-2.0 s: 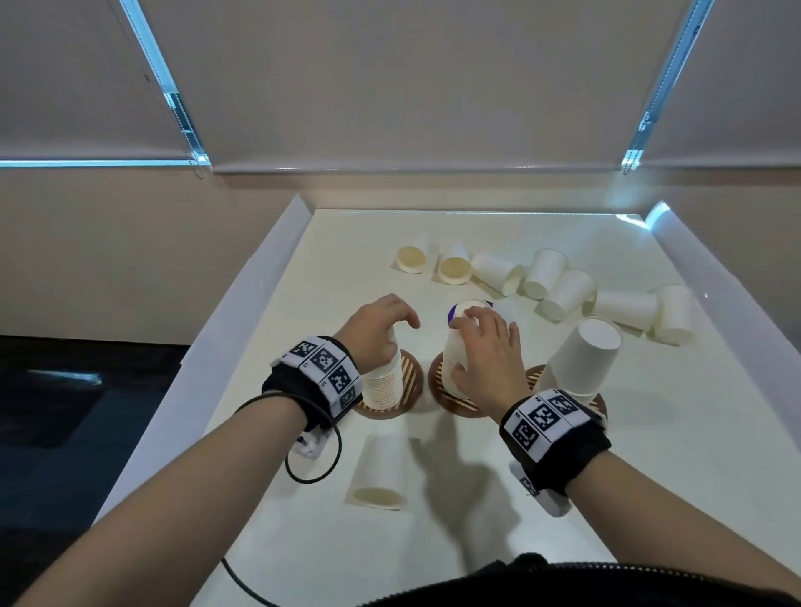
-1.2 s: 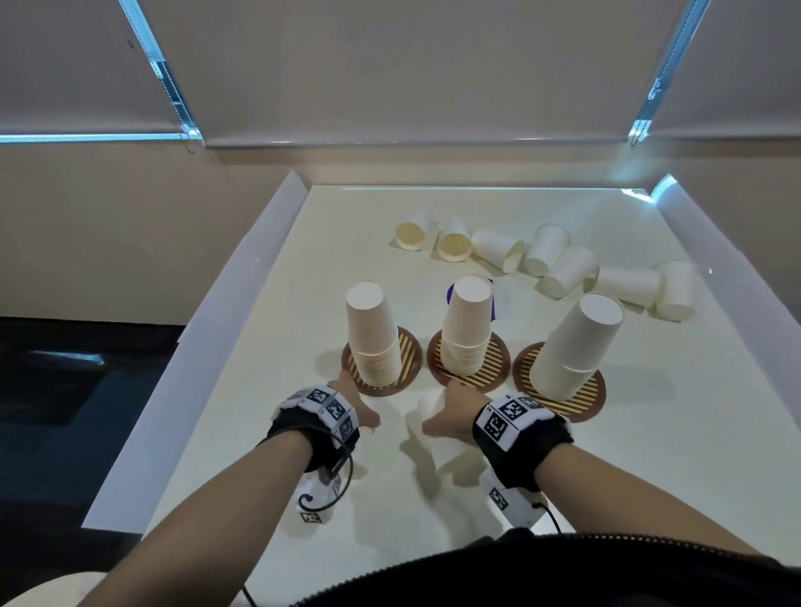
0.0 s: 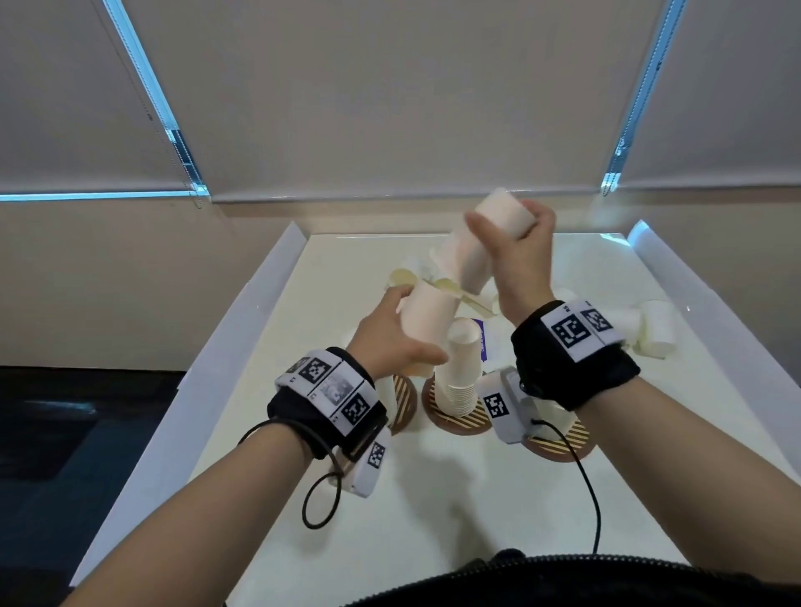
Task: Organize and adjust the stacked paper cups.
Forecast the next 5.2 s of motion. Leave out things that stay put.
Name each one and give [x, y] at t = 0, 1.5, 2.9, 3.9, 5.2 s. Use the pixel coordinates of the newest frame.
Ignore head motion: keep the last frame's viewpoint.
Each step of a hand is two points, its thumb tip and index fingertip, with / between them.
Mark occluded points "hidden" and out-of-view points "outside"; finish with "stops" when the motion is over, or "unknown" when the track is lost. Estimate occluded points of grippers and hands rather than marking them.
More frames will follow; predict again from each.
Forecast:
white paper cup: [428, 315] [374, 351] [347, 310] stops
white paper cup: [486, 238] [562, 364] [592, 325] stops
white paper cup: [446, 284] [446, 284] [446, 284] [446, 284] [470, 227]
white paper cup: [485, 292] [485, 292] [485, 292] [485, 292] [499, 214]
left hand: [444, 351]/[414, 289] [372, 356]/[385, 341] [479, 339]/[477, 297] [435, 299]/[444, 290] [471, 247]/[460, 197]
right hand: [470, 215]/[514, 208] [556, 376]/[557, 350] [492, 324]/[488, 310] [483, 289]/[485, 286] [508, 210]/[485, 201]

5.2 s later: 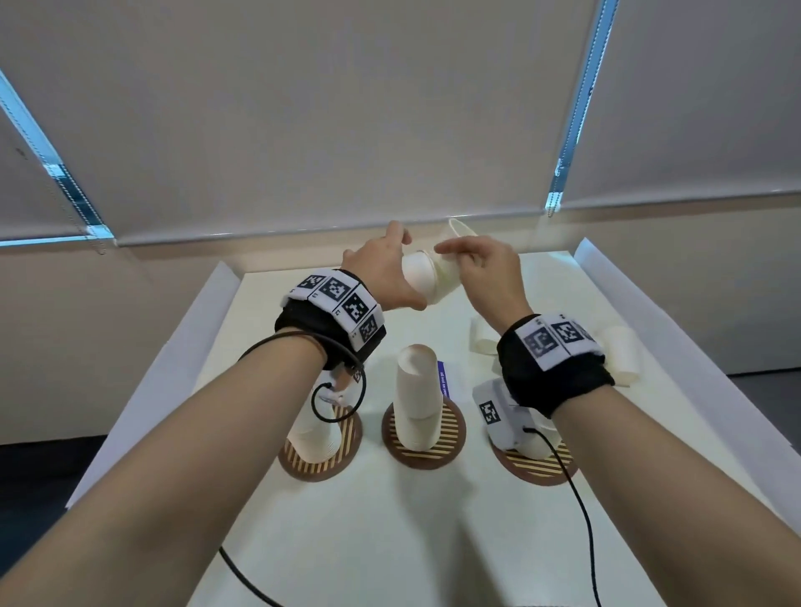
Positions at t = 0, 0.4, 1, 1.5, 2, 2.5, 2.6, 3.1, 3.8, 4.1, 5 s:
white paper cup: [357, 313] [357, 313] [357, 313] [357, 313] [357, 313] [368, 310] [381, 320] [378, 265] [492, 327] [517, 301] [569, 373]
white paper cup: [421, 274] [415, 307] [419, 318] [416, 367] stops
white paper cup: [451, 257] [441, 306] [418, 359] hidden hidden hidden hidden hidden hidden hidden hidden
white paper cup: [483, 334] [483, 334] [483, 334] [483, 334] [483, 334] [474, 345] [470, 339] [468, 262] [534, 283] [574, 305] hidden
left hand: [423, 301]/[406, 244] [432, 310]/[435, 257] [445, 296]/[432, 268] [384, 288]/[385, 303] [377, 321]/[369, 315] [378, 319]/[375, 322] [372, 310]/[368, 307] [350, 225]/[362, 225] [507, 269]/[489, 275] [523, 308]/[490, 278] [597, 366]/[601, 328]
right hand: [462, 258]/[434, 250] [436, 287]/[432, 280] [444, 339]/[435, 340] [459, 316]/[455, 322] [475, 312]/[482, 307] [472, 329]/[477, 322] [464, 321]/[467, 319] [491, 255]/[467, 256] [518, 266]/[513, 279] [577, 281]/[563, 278] [602, 370]/[598, 377]

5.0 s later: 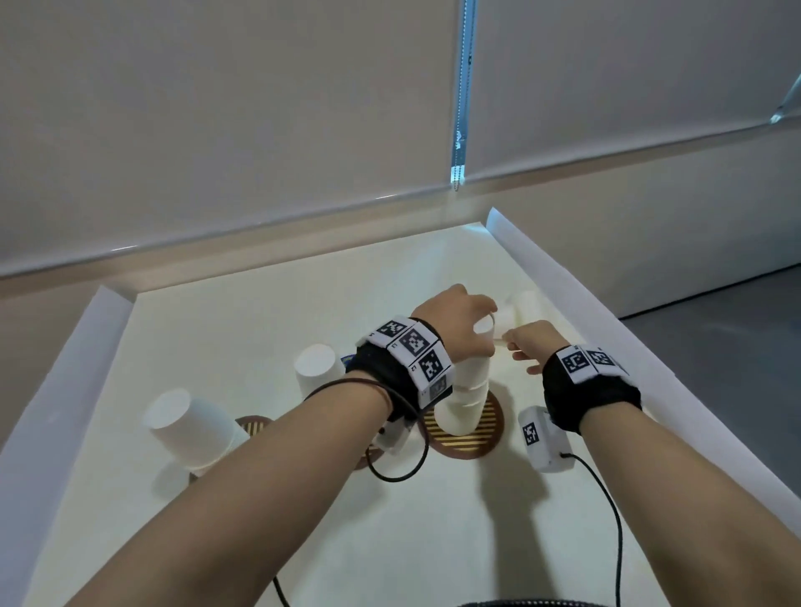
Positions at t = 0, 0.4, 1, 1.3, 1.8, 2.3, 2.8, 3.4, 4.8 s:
white paper cup: [440, 322] [440, 322] [440, 322] [432, 318] [447, 318] [451, 313] [453, 311] [451, 312] [286, 327]
white paper cup: [485, 318] [485, 318] [485, 318] [474, 319] [488, 311] [474, 308] [476, 306] [472, 307] [284, 296]
white paper cup: [528, 308] [528, 308] [528, 308] [528, 308] [528, 308] [562, 307] [538, 303] [514, 306] [365, 357]
left hand: [493, 339]/[496, 299] [483, 284]/[468, 301] [452, 336]/[419, 302] [441, 346]/[417, 331] [428, 313]/[419, 313] [428, 298]/[429, 311] [429, 294]/[425, 306] [424, 296]/[421, 307] [326, 340]/[296, 302]
right hand: [508, 338]/[507, 345] [509, 318]/[502, 309] [488, 322]/[499, 309] [499, 319]/[489, 310] [515, 311]/[504, 291] [527, 300]/[536, 284] [527, 327]/[564, 306] [505, 320]/[533, 312] [376, 396]/[360, 336]

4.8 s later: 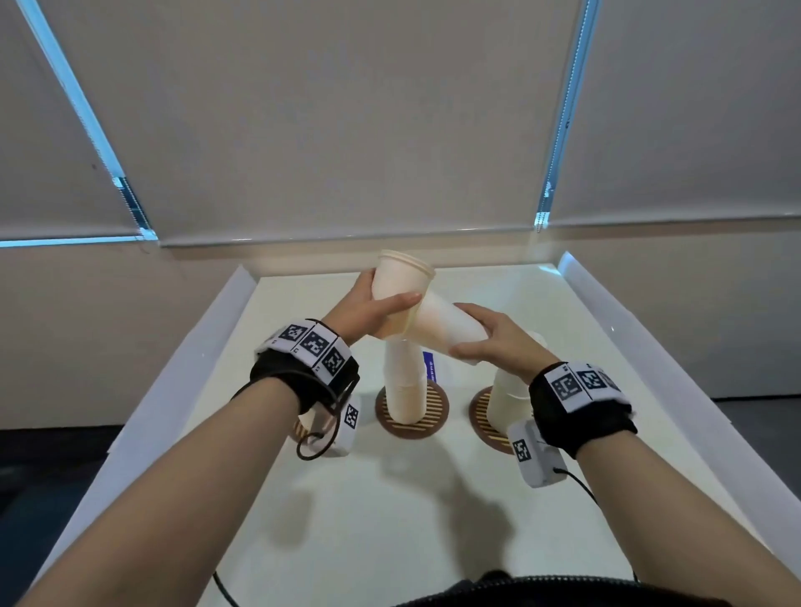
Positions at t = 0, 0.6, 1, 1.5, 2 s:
white paper cup: [398, 288] [409, 334] [396, 330] [293, 315] [302, 347]
white paper cup: [444, 325] [437, 334] [409, 327] [298, 337] [308, 369]
left hand: [426, 295]/[404, 277] [381, 307]/[384, 339] [396, 365]/[378, 312] [321, 326]/[281, 309] [326, 347]/[299, 319]
right hand: [449, 350]/[444, 308] [419, 341]/[438, 315] [390, 329]/[411, 298] [456, 321]/[463, 303] [511, 353]/[514, 327]

